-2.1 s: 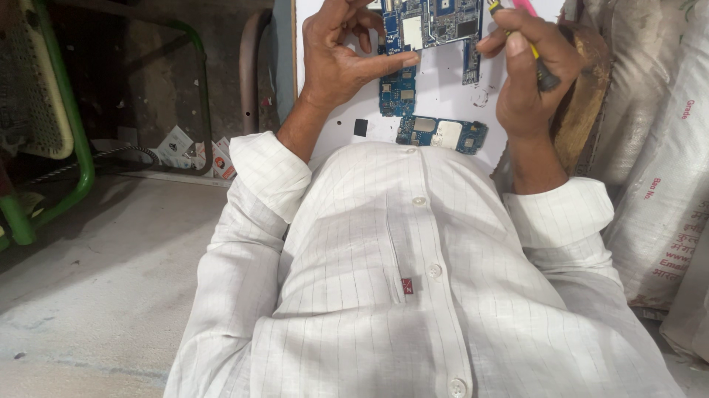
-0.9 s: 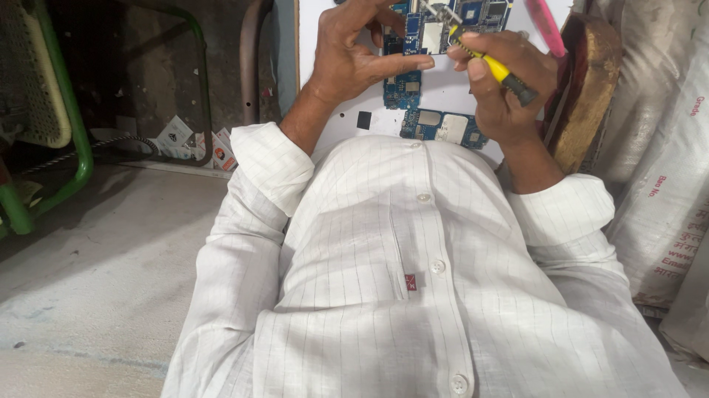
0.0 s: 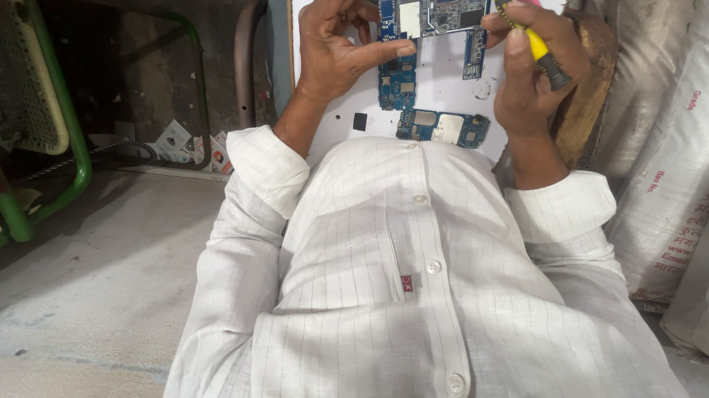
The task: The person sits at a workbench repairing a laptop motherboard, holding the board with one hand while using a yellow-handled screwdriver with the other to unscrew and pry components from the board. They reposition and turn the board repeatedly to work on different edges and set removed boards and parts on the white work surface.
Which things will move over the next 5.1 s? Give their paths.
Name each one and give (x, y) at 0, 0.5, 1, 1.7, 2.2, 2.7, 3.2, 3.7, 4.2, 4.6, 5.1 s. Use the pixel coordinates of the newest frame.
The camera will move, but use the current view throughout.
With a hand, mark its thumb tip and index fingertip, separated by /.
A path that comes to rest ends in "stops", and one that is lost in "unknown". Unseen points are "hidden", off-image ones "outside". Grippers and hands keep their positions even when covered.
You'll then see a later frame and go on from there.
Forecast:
large blue motherboard: (439, 13) (430, 5) outside outside outside outside outside outside outside outside outside
yellow-handled screwdriver: (530, 38) (514, 24) (494, 26) (474, 27) (472, 25) (497, 9) (495, 9) (496, 9) (495, 9) outside outside
left hand: (405, 47)/(386, 4) (399, 41)/outside (375, 2)/outside outside outside (410, 28)/outside (409, 29)/outside (411, 26)/outside (408, 29)/outside (412, 45)/outside (408, 43)/outside
right hand: (518, 33)/(514, 8) (500, 24)/outside (457, 42)/(475, 4) (445, 44)/(457, 7) (443, 42)/(455, 6) (467, 32)/outside (467, 33)/outside (469, 33)/outside (472, 25)/outside (475, 23)/outside (459, 33)/outside

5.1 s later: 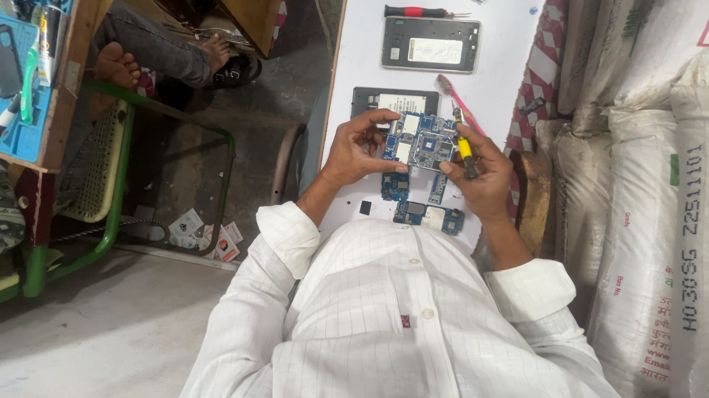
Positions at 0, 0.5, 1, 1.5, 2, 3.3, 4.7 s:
yellow-handled screwdriver: (463, 145) (459, 145) (452, 147) (455, 151) (456, 152) (458, 157) (465, 182)
left hand: (404, 168)/(398, 116) (402, 168)/(395, 116) (401, 162)/(388, 114) (400, 165)/(390, 115) (399, 164)/(390, 114) (401, 167)/(389, 112) (388, 150)/(391, 133)
right hand: (440, 164)/(458, 125) (434, 182)/(454, 130) (434, 172)/(451, 130) (432, 180)/(451, 133) (430, 185)/(449, 133) (423, 207)/(452, 141) (452, 187)/(455, 169)

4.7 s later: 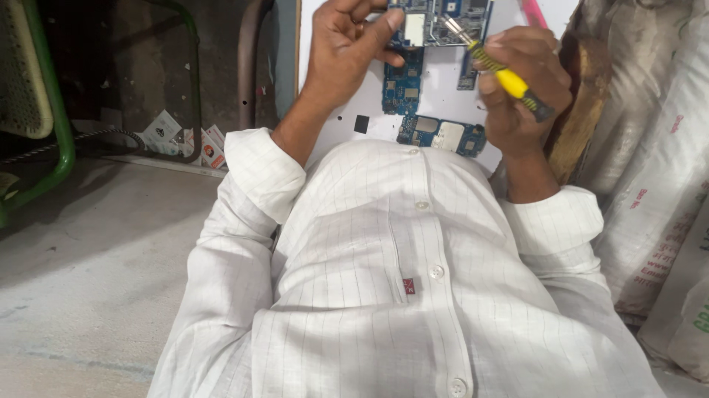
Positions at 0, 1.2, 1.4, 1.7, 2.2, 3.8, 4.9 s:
large blue motherboard: (441, 18) (451, 44) (449, 45) (449, 45) (444, 44) (441, 11) (428, 28)
yellow-handled screwdriver: (498, 72) (479, 83) (491, 75) (486, 76) (494, 76) (495, 49) (481, 62)
left hand: (393, 21)/outside (424, 76)/(421, 28) (425, 75)/(419, 26) (425, 75)/(419, 28) (423, 72)/(411, 34) (375, 37)/outside unknown
right hand: (480, 79)/(487, 51) (467, 79)/(467, 65) (473, 68)/(477, 54) (472, 71)/(474, 59) (482, 69)/(482, 57) (469, 46)/(472, 51) (456, 61)/(453, 55)

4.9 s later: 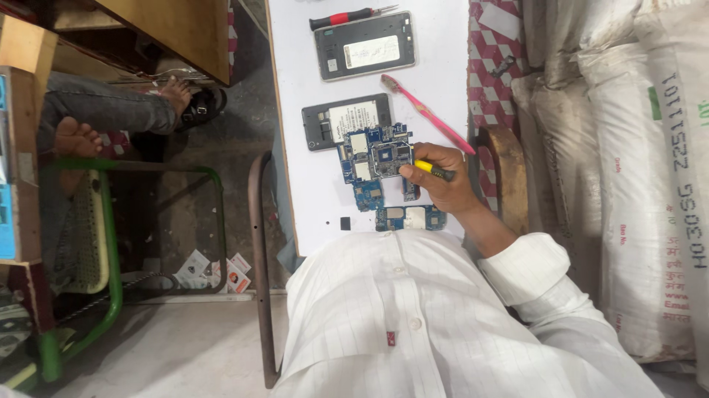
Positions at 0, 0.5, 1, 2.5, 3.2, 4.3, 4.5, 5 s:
large blue motherboard: (378, 154) (376, 152) (388, 133) (378, 143) (372, 139) (369, 133) (369, 132) (363, 130)
right hand: (405, 170)/(402, 166) (405, 173)/(399, 165) (416, 163)/(407, 152) (413, 158)/(406, 152) (412, 162)/(404, 155) (411, 160)/(405, 151) (410, 159)/(406, 155) (407, 162)/(403, 159)

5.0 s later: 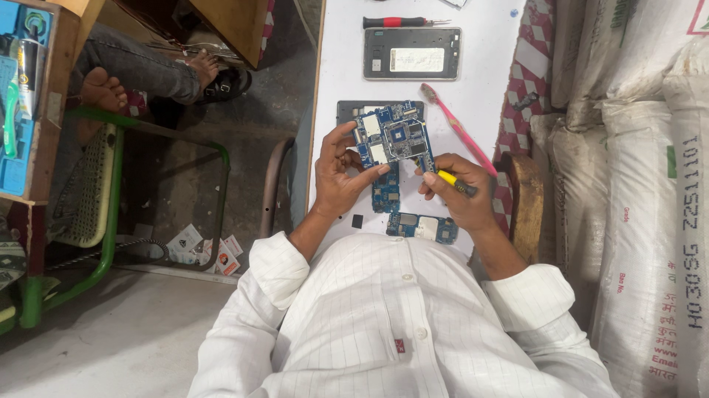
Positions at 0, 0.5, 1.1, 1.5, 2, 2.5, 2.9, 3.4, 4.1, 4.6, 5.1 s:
large blue motherboard: (392, 135) (391, 134) (392, 148) (392, 152) (389, 152) (388, 150) (387, 150) (391, 148) (389, 151) (393, 152) (396, 148)
yellow-handled screwdriver: (445, 177) (439, 180) (439, 186) stops
left hand: (385, 167)/(355, 120) (369, 154)/(356, 118) (365, 152)/(360, 135) (361, 151)/(360, 134) (356, 148)/(358, 136) (355, 149)/(363, 150) (350, 148)/(362, 150) (360, 152)/(359, 135) (360, 151)/(357, 138) (374, 166)/(362, 132) (385, 180)/(367, 124)
right hand: (429, 175)/(425, 171) (421, 181)/(418, 177) (414, 187)/(424, 189) (410, 191)/(419, 192) (408, 194)/(416, 194) (412, 190)/(418, 192) (412, 189)/(417, 191) (416, 185)/(419, 188) (414, 188)/(417, 191) (410, 194)/(410, 195) (417, 187)/(414, 191)

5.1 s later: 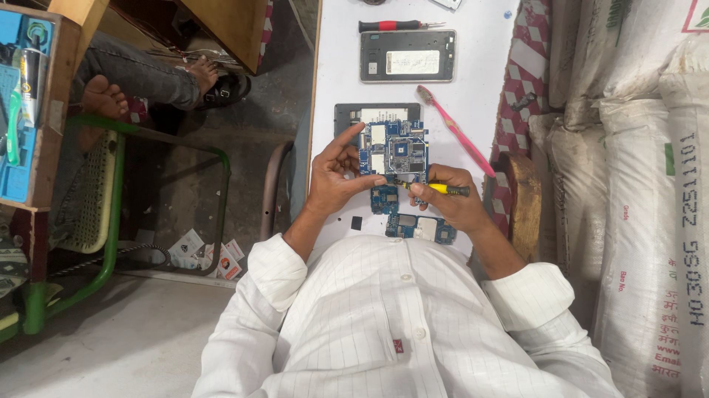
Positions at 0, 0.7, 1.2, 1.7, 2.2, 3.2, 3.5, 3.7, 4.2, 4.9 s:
large blue motherboard: (393, 148) (389, 151) (389, 154) (390, 152) (394, 148) (409, 159) (409, 160) (408, 160) (397, 150) (395, 150)
yellow-handled screwdriver: (433, 187) (432, 188) (432, 188) (433, 187) (435, 186) (424, 192) (424, 193) (427, 193) (474, 174) (435, 180)
left hand: (383, 179)/(364, 125) (381, 182)/(359, 137) (381, 182)/(357, 139) (382, 183)/(358, 138) (383, 180)/(361, 131) (396, 195)/(380, 148) (397, 196)/(381, 148) (397, 196)/(380, 147) (386, 181)/(365, 134) (365, 150)/(364, 131)
right hand: (415, 186)/(412, 191) (412, 191)/(412, 194) (415, 190)/(410, 193) (415, 191)/(413, 194) (417, 185)/(415, 190) (414, 193)/(415, 178) (414, 194)/(412, 179) (416, 192)/(413, 178) (454, 174)/(453, 161) (416, 179)/(415, 172)

